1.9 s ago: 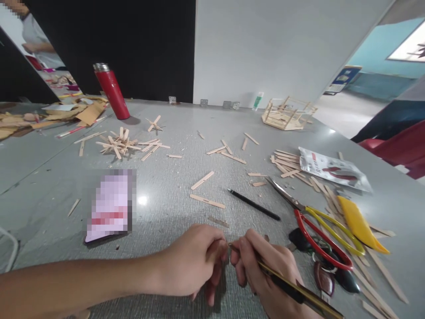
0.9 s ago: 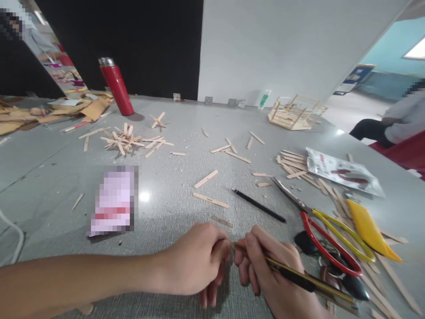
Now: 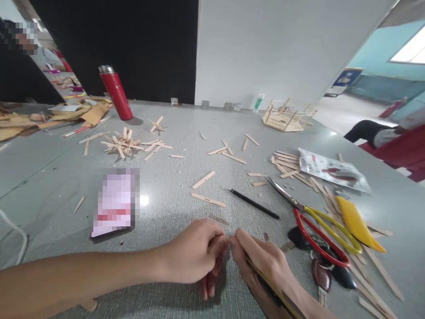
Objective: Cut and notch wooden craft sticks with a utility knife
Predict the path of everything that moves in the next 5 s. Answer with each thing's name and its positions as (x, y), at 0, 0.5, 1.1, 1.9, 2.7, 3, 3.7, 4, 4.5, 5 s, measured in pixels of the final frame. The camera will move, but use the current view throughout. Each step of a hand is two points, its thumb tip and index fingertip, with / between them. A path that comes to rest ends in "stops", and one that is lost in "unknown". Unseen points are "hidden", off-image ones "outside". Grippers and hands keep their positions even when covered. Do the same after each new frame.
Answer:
yellow and black utility knife: (272, 288) (305, 260) (270, 292) (268, 292) (275, 292) (275, 292) (287, 283) (299, 273) (294, 275) (282, 283)
notched wooden craft stick: (229, 239) (234, 242) (222, 272) (222, 272) (226, 276) (226, 275) (230, 245) (228, 254) (230, 254) (227, 252)
left hand: (231, 241)/(221, 263) (230, 248)/(225, 259) (218, 267)/(207, 278) (219, 265)/(206, 275) (218, 263)/(206, 275) (220, 268)/(206, 275) (223, 247)/(221, 258) (221, 253)/(223, 260) (227, 250)/(220, 255) (230, 249)/(220, 253)
right hand: (233, 243)/(238, 266) (249, 224)/(251, 257) (230, 260)/(237, 292) (229, 262)/(242, 295) (236, 258)/(245, 292) (232, 260)/(244, 291) (241, 243)/(246, 276) (241, 236)/(245, 266) (238, 238)/(244, 270) (235, 246)/(248, 272)

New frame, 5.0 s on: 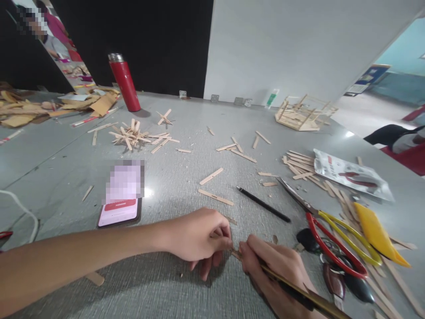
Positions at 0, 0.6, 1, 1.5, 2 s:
yellow and black utility knife: (296, 292) (282, 286) (286, 281) (292, 282) (297, 284)
right hand: (244, 248)/(257, 275) (244, 251)/(247, 273) (240, 245)/(250, 273) (239, 244)/(252, 270) (243, 242)/(249, 272)

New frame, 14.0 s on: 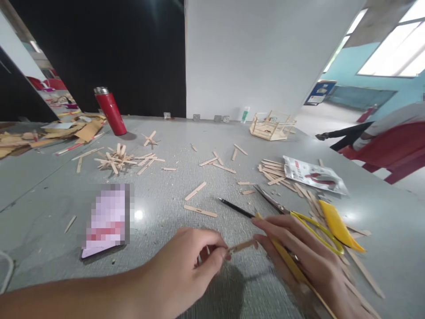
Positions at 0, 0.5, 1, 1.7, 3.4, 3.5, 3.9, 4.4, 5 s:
yellow and black utility knife: (292, 266) (252, 260) stops
notched wooden craft stick: (239, 247) (212, 256) (211, 270) (269, 216) hidden hidden hidden (226, 217) (218, 215)
notched wooden craft stick: (201, 211) (201, 211) (203, 216) (213, 225) hidden hidden (212, 234) (180, 200) (168, 204)
wooden craft stick: (195, 191) (195, 191) (204, 203) (238, 200) (201, 209) stops
left hand: (224, 247)/(223, 275) (207, 225)/(207, 213) (203, 215)/(204, 202) (224, 213)/(231, 213) (223, 267)/(256, 235) (221, 269)/(249, 228) (208, 243)/(216, 194) (187, 203)/(185, 189) (180, 207)/(178, 191)
right hand: (268, 239)/(255, 230) (249, 247)/(229, 232) (232, 261)/(223, 271) (296, 221)/(280, 220) unknown

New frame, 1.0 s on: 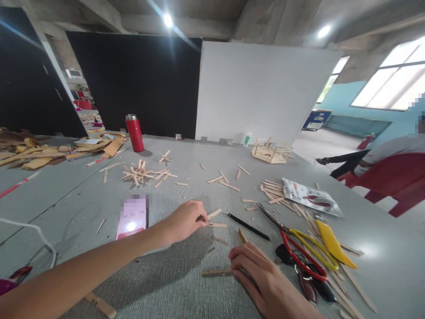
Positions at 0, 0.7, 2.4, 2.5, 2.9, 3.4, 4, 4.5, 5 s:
notched wooden craft stick: (220, 273) (265, 219) hidden hidden hidden (232, 228) (225, 226) stops
notched wooden craft stick: (214, 225) (231, 217) (265, 227) (260, 225) (227, 230) (195, 210) (189, 211) stops
wooden craft stick: (213, 214) (243, 209) (211, 220) stops
left hand: (212, 226)/(212, 215) (234, 217)/(238, 220) (234, 257)/(256, 224) (232, 259)/(252, 222) (220, 245)/(225, 206) (198, 214)/(196, 202) (194, 217)/(192, 203) (206, 227)/(205, 213) (232, 255)/(228, 240)
right hand: (238, 265)/(230, 275) (282, 223)/(272, 222) unknown

